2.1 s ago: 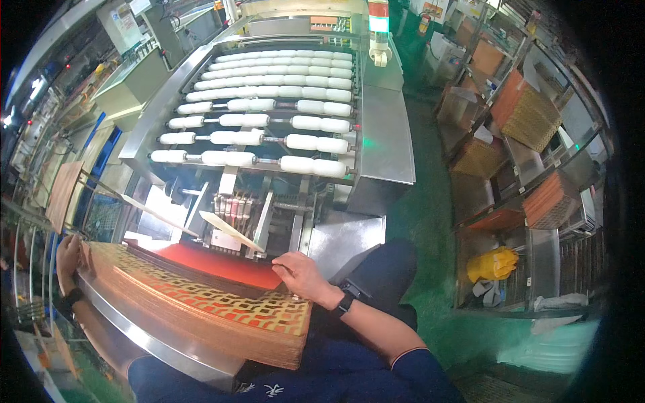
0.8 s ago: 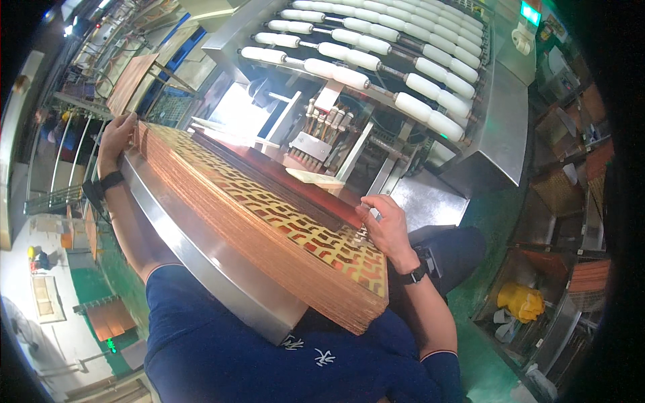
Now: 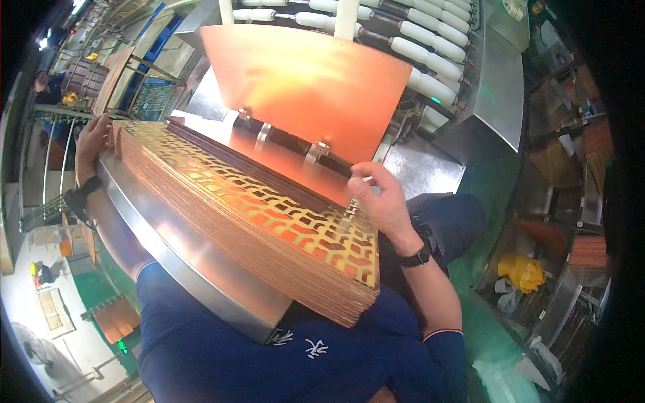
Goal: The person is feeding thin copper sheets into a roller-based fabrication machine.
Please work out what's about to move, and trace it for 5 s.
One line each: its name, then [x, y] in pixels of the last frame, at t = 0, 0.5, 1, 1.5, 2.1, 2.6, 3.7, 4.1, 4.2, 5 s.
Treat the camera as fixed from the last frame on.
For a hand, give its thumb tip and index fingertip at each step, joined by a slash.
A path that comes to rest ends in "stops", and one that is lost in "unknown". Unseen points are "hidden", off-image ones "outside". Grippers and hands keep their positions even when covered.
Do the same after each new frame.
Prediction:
thin copper sheet: hidden hidden [288, 123] [285, 147] [279, 153] stops
right hand: [349, 183]/[355, 169] [338, 190]/[341, 176] [359, 162]/[364, 149] [351, 175]/[353, 169] [349, 180]/[350, 173] stops

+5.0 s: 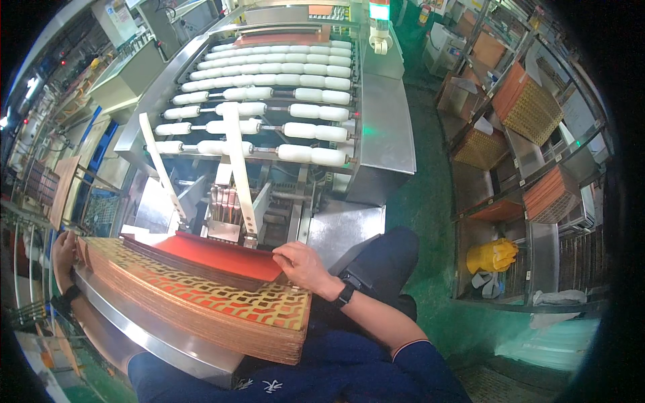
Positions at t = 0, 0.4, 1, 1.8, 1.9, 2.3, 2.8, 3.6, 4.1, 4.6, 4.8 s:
thin copper sheet: [214, 252] [214, 252] [208, 253] [207, 257] [206, 258] [216, 255] [209, 262] [214, 193] stops
thin copper sheet: hidden hidden hidden hidden hidden hidden hidden hidden [216, 252] [214, 233] [213, 238]
right hand: [276, 259]/[276, 253] [276, 258]/[277, 254] [273, 259]/[273, 253] [272, 261]/[274, 252] [273, 260]/[275, 252] [277, 260]/[276, 248] [281, 256]/[282, 244] [265, 276]/[266, 264] [271, 250]/[273, 244] [280, 252]/[281, 246] [280, 253]/[282, 248]

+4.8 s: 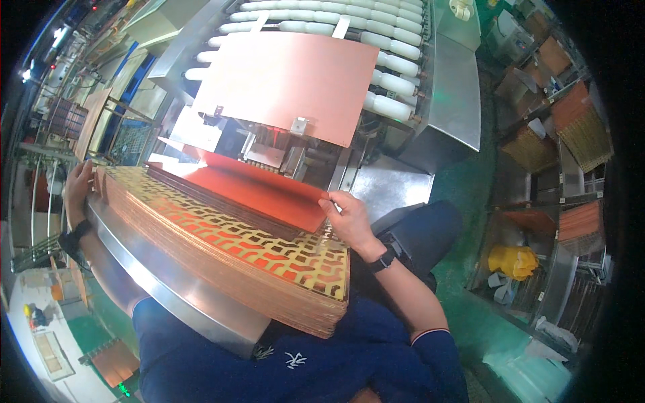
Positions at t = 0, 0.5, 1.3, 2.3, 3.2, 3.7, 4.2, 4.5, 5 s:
thin copper sheet: [250, 173] [254, 188] [251, 189] [248, 186] [249, 186] [248, 186] [248, 185] [248, 186] [240, 196]

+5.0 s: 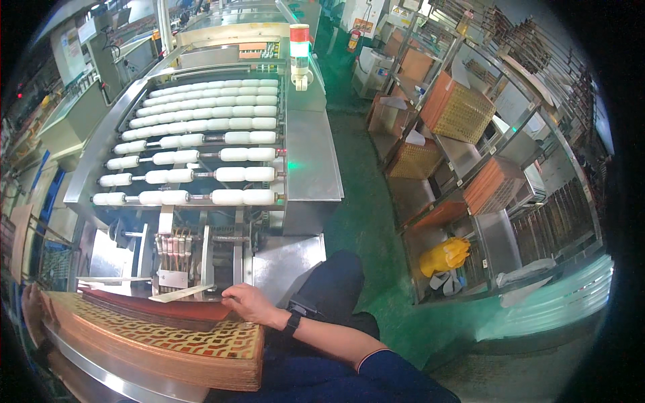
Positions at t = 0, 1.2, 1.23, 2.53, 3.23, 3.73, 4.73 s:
thin copper sheet: [159, 305] [151, 274] [151, 271] [153, 229] stops
thin copper sheet: hidden hidden hidden [162, 307] [163, 296] [164, 293] [163, 303]
right hand: [224, 302]/[225, 296] [232, 289]/[233, 276] [232, 286]/[234, 271] [219, 298]/[216, 296] [222, 290]/[221, 288] [226, 294]/[227, 287] [226, 303]/[224, 298]

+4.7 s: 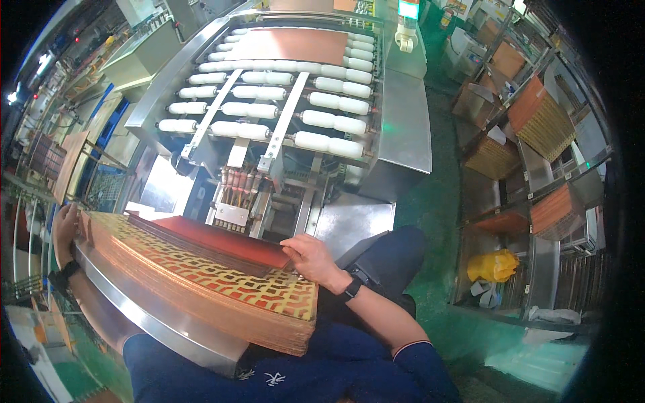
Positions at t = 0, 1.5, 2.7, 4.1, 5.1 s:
thin copper sheet: [217, 238] [218, 238] [218, 239] [208, 245] [225, 180]
right hand: [285, 250]/[284, 245] [285, 249]/[285, 244] [285, 250]/[284, 245] [295, 247]/[295, 236] [288, 254]/[292, 239]

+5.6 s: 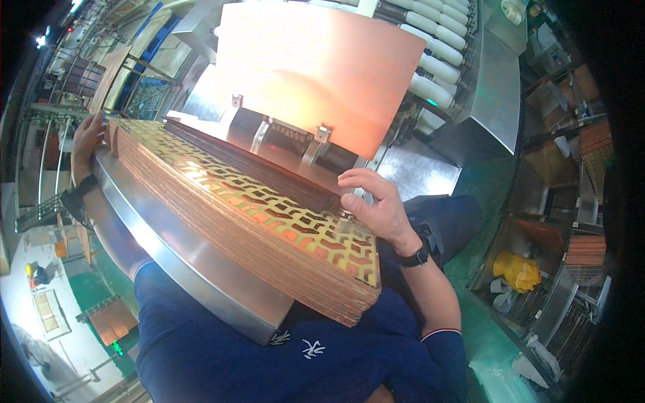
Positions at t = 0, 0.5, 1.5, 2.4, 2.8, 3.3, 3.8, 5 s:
thin copper sheet: hidden [255, 163] [274, 157] [265, 159] stops
right hand: [344, 201]/[342, 185] [336, 197]/[331, 189] [349, 178]/[351, 174] [341, 180]/[339, 170] [335, 182]/[333, 173] [340, 182]/[341, 175] stops

